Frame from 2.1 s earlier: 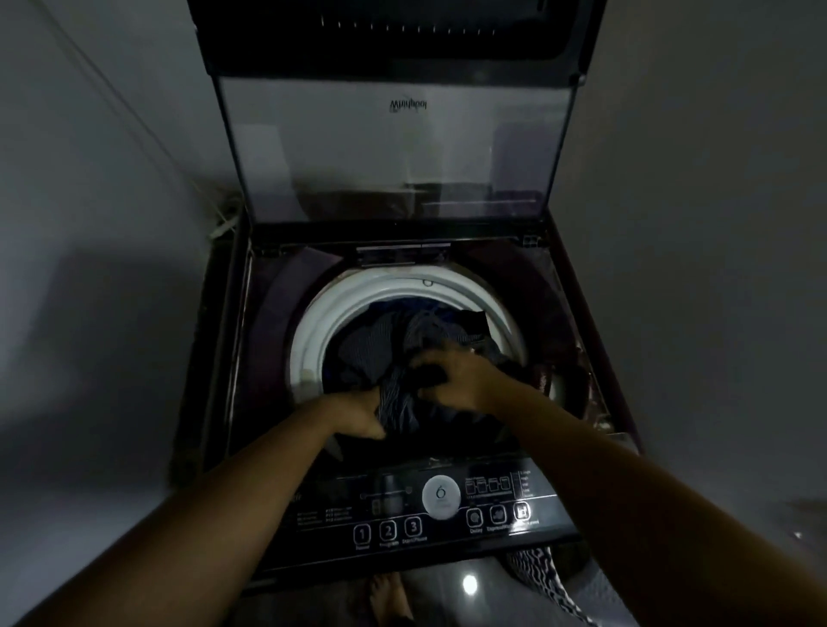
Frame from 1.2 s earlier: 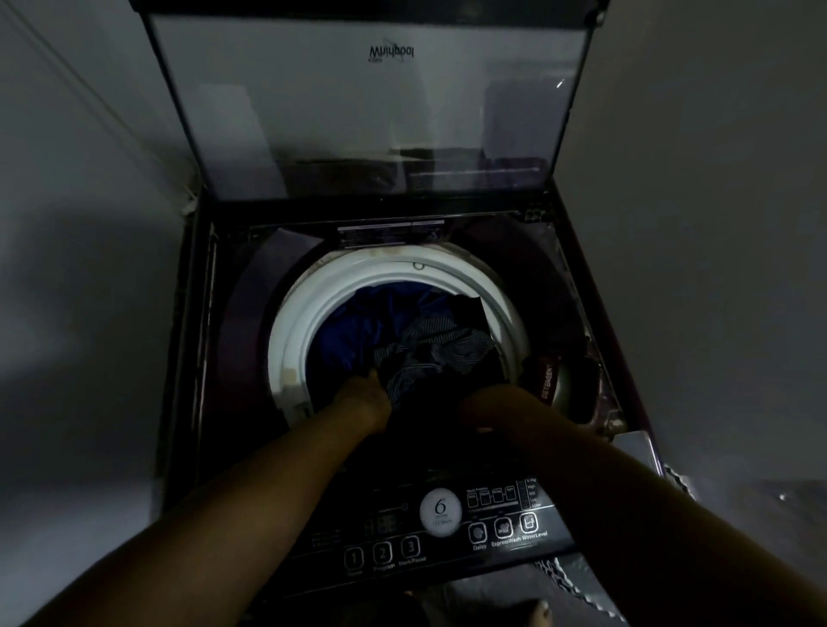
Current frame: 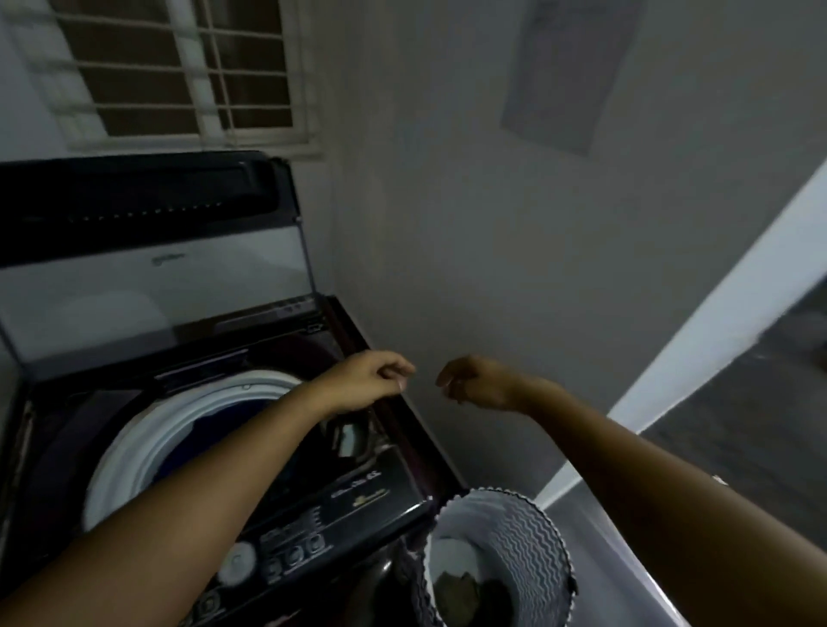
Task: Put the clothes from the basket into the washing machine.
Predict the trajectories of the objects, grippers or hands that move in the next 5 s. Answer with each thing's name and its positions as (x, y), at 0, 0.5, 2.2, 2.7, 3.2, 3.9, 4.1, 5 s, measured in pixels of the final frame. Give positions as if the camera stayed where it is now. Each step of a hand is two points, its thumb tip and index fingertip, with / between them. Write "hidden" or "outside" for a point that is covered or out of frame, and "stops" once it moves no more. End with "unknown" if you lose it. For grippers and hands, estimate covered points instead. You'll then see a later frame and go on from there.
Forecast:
dark grey striped garment: (284, 469) (321, 481) hidden hidden hidden hidden hidden hidden
olive T-shirt with orange print: (459, 599) (459, 599) hidden hidden (468, 597) (532, 531) (566, 531) (279, 369)
left hand: (404, 388)/(413, 376) (538, 463)/(540, 456) unknown
right hand: (453, 393)/(441, 387) (596, 475)/(579, 472) unknown

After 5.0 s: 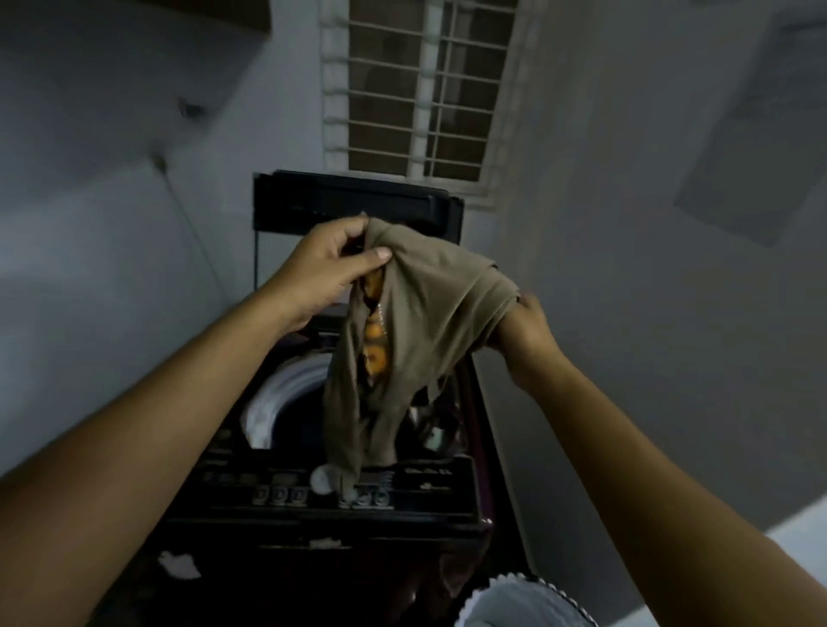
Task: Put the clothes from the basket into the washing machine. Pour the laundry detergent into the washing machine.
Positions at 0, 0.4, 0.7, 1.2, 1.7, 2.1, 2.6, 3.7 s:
olive T-shirt with orange print: (411, 323) (344, 350) (340, 403) (348, 412) (352, 432) (350, 420) (329, 403) (351, 411)
left hand: (389, 253)/(400, 237) (288, 280)/(290, 280) (300, 360)/(301, 346) (333, 448)/(335, 392) (337, 450)/(334, 421) (333, 438)/(328, 405) (262, 385)/(260, 360) outside
right hand: (487, 296)/(468, 294) (396, 307)/(388, 298) (387, 362)/(384, 349) (348, 448)/(354, 411) (356, 432)/(366, 411) (354, 440)/(352, 414) (318, 388)/(321, 364) outside

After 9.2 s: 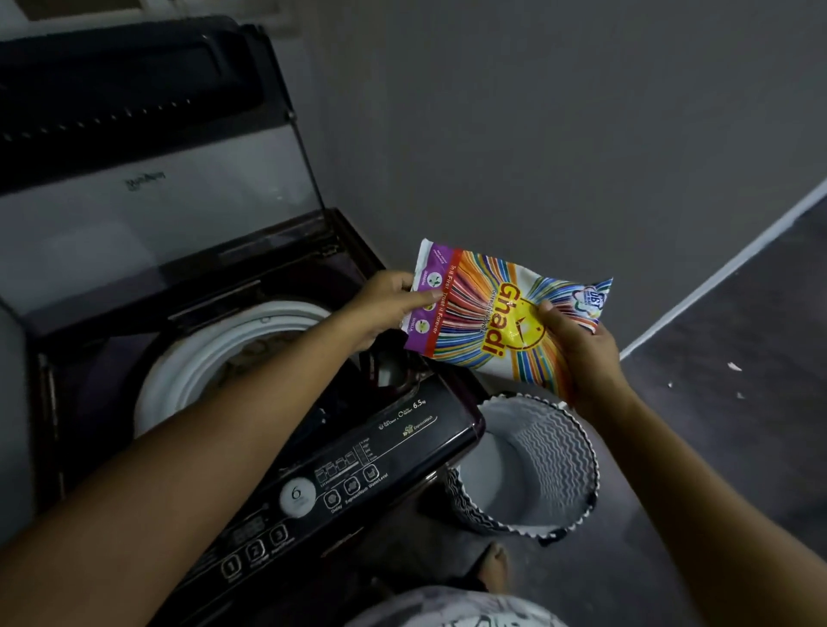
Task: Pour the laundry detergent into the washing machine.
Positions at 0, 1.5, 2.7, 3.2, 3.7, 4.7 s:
colourful Ghadi detergent packet: (501, 318) (480, 312) (476, 307) (480, 293) (481, 300) (487, 294)
left hand: (441, 295)/(438, 295) (413, 295)/(414, 297) (408, 294)/(408, 297) (406, 282)/(408, 285) stops
right hand: (540, 310)/(540, 306) (519, 288)/(522, 285) (515, 279)/(518, 278) (515, 271)/(517, 269) (517, 276)/(520, 273) (522, 271)/(525, 272)

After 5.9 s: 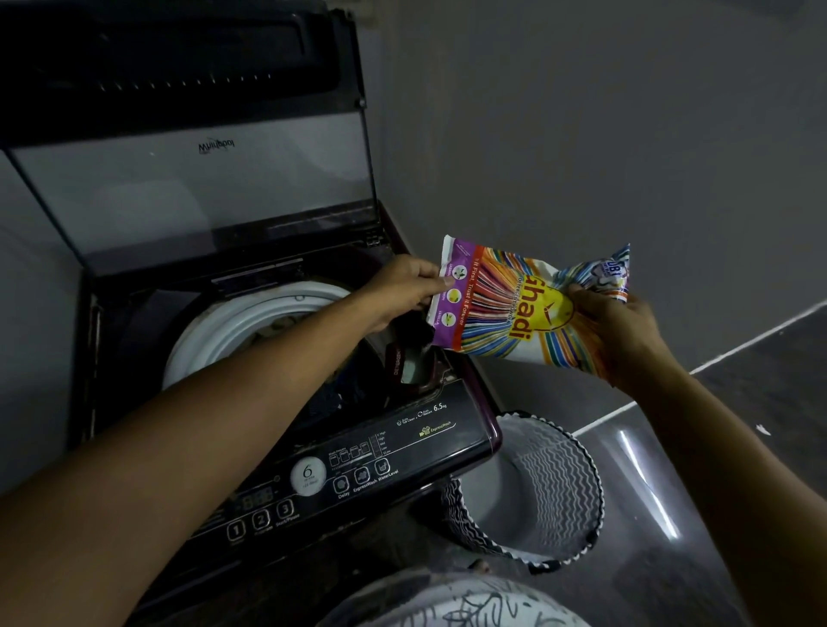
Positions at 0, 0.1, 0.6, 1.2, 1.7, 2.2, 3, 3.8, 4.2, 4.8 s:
right hand: (570, 288)/(572, 287) (571, 283)/(573, 284) (562, 291)/(559, 288) (562, 280)/(562, 280) (558, 282)/(559, 282) (556, 280)/(557, 278) (554, 281)/(555, 278) (557, 283)/(557, 279) (570, 278)/(570, 273) (572, 284)/(571, 281)

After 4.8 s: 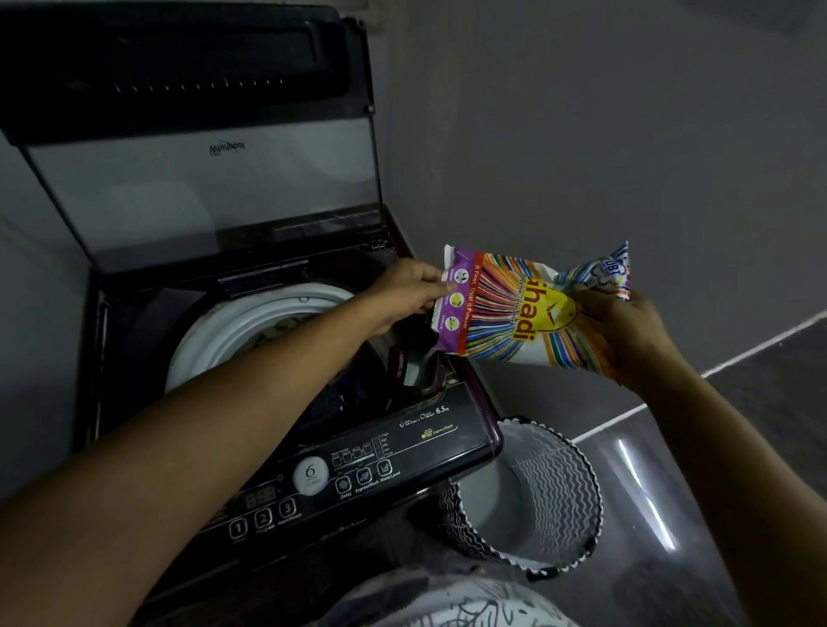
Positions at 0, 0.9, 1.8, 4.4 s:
colourful Ghadi detergent packet: (530, 309) (533, 283) (380, 319) outside
left hand: (454, 284)/(456, 289) (512, 217)/(494, 225) (396, 397)/(372, 364) outside
right hand: (576, 290)/(575, 288) (586, 265)/(542, 270) (415, 288)/(327, 316) outside

